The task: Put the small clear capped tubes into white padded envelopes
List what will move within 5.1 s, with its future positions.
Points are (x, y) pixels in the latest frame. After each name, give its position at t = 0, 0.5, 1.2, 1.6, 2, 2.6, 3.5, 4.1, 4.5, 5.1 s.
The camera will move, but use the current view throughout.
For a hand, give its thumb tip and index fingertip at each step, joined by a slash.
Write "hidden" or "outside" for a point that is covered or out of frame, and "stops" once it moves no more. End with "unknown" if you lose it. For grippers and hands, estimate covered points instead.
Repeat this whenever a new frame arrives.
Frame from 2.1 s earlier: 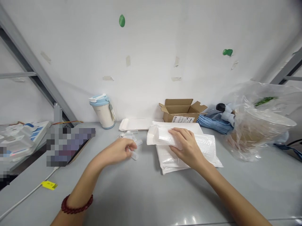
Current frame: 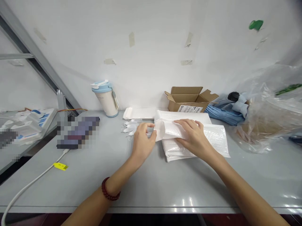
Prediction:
white padded envelope: (190, 134) (183, 136) (192, 130) (202, 133) (206, 137) (209, 126) (204, 140) (208, 142) (203, 143) (203, 143)
left hand: (156, 132)/(157, 128) (166, 137)/(163, 140) (154, 123)/(154, 135) (161, 136)/(170, 127) (160, 135)/(168, 135) (164, 134)/(162, 140) (170, 136)/(164, 150) (168, 136)/(162, 149) (164, 120)/(161, 126) (167, 122)/(161, 127)
right hand: (178, 135)/(174, 124) (182, 139)/(169, 128) (181, 133)/(170, 133) (181, 132)/(172, 134) (175, 132)/(173, 129) (186, 124)/(182, 119) (180, 126)/(181, 129) (176, 132)/(172, 124) (176, 132)/(173, 123) (175, 133)/(172, 126)

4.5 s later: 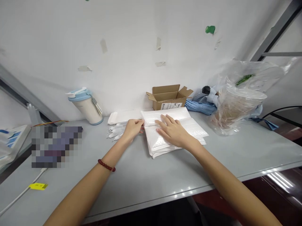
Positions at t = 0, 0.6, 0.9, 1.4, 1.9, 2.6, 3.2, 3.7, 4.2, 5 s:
white padded envelope: (130, 116) (130, 116) (130, 116) (130, 116) (133, 116) (132, 117) (142, 121) (157, 123) (164, 126) (167, 126)
left hand: (146, 120)/(145, 126) (150, 122)/(144, 127) (149, 119)/(149, 120) (143, 119)/(144, 118) (131, 119)/(133, 120) (129, 124)/(132, 123) (122, 123)/(121, 120) (134, 126)/(136, 122) (137, 126)/(139, 130) (126, 135)/(126, 138)
right hand: (158, 130)/(156, 122) (158, 130)/(156, 124) (158, 128)/(157, 122) (158, 127)/(157, 124) (160, 124)/(158, 121) (160, 124)/(158, 111) (168, 122)/(157, 120) (157, 135)/(151, 119) (156, 136)/(152, 119) (156, 131)/(156, 117)

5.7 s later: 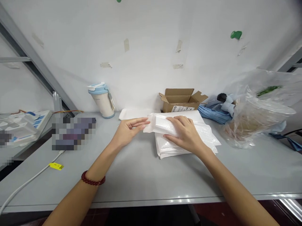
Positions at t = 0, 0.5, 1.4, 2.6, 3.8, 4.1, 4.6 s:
white padded envelope: (178, 129) (179, 127) (177, 130) (174, 133) (180, 128) (183, 117) (185, 113)
small clear capped tube: hidden (129, 131) (144, 129) hidden hidden hidden hidden
left hand: (146, 125)/(148, 120) (123, 135)/(123, 137) (148, 129)/(149, 131) (155, 135)/(153, 136) (151, 130)/(157, 125) (153, 120)/(158, 119) (162, 120)/(160, 119)
right hand: (165, 135)/(166, 121) (166, 133)/(168, 119) (164, 138)/(164, 123) (164, 141)/(160, 126) (174, 131)/(163, 128) (174, 127)/(172, 120) (174, 124)/(172, 117)

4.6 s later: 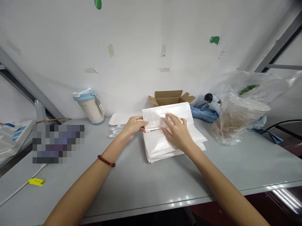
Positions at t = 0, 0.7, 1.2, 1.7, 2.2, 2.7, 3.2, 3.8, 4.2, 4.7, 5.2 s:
white padded envelope: (127, 119) (127, 119) (127, 119) (134, 117) (129, 112) (127, 114) (150, 123) (149, 125) (162, 128) (167, 131) (168, 132)
left hand: (151, 123)/(150, 122) (146, 120)/(145, 125) (132, 122)/(132, 123) (130, 121)/(131, 125) (120, 116)/(122, 117) (119, 121)/(121, 118) (144, 138)/(153, 135) (126, 123)/(128, 122) (139, 133)/(140, 133) (147, 136)/(146, 143) (137, 130)/(134, 140)
right hand: (163, 127)/(161, 119) (161, 130)/(161, 123) (159, 133)/(162, 130) (156, 136)/(165, 135) (157, 134)/(167, 134) (159, 131)/(159, 123) (158, 135)/(155, 121) (159, 136)/(154, 124) (160, 137)/(155, 119) (154, 142)/(157, 117) (158, 137)/(158, 117)

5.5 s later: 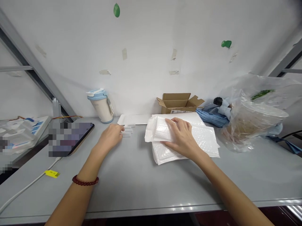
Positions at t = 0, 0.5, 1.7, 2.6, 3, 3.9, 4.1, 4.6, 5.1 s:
small clear capped tube: (126, 134) (134, 137) hidden hidden hidden hidden hidden hidden hidden
small clear capped tube: hidden hidden (128, 126) (132, 127) (142, 132) hidden hidden hidden hidden
left hand: (121, 132)/(124, 131) (133, 136)/(134, 133) (128, 126)/(130, 124) (127, 124)/(125, 125) (140, 129)/(140, 129) (153, 139)/(157, 138) (137, 124)/(139, 122) (144, 131)/(143, 139) (148, 133)/(149, 135)
right hand: (163, 140)/(165, 121) (162, 138)/(164, 123) (161, 141)/(164, 126) (162, 141)/(164, 126) (161, 141)/(164, 127) (161, 144)/(160, 130) (162, 142)/(162, 128) stops

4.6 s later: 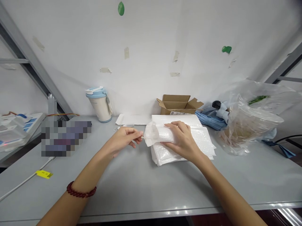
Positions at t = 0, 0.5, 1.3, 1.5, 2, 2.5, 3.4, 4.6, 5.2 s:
white padded envelope: (178, 137) (179, 137) (176, 139) (175, 138) (172, 141) (166, 144) (166, 138) (181, 129) (180, 128)
left hand: (144, 132)/(143, 139) (149, 134)/(149, 136) (146, 132)/(146, 132) (145, 132)/(148, 133) (151, 138)/(150, 144) (152, 143)/(145, 147) (154, 140)/(155, 137) (154, 137)/(157, 136) (160, 127)/(155, 132)
right hand: (163, 141)/(164, 126) (162, 142)/(163, 127) (163, 142)/(164, 128) (163, 142)/(164, 128) (163, 144)/(161, 130) (162, 146)/(155, 135) (164, 144)/(151, 138) (168, 133)/(164, 131) (167, 131)/(167, 122)

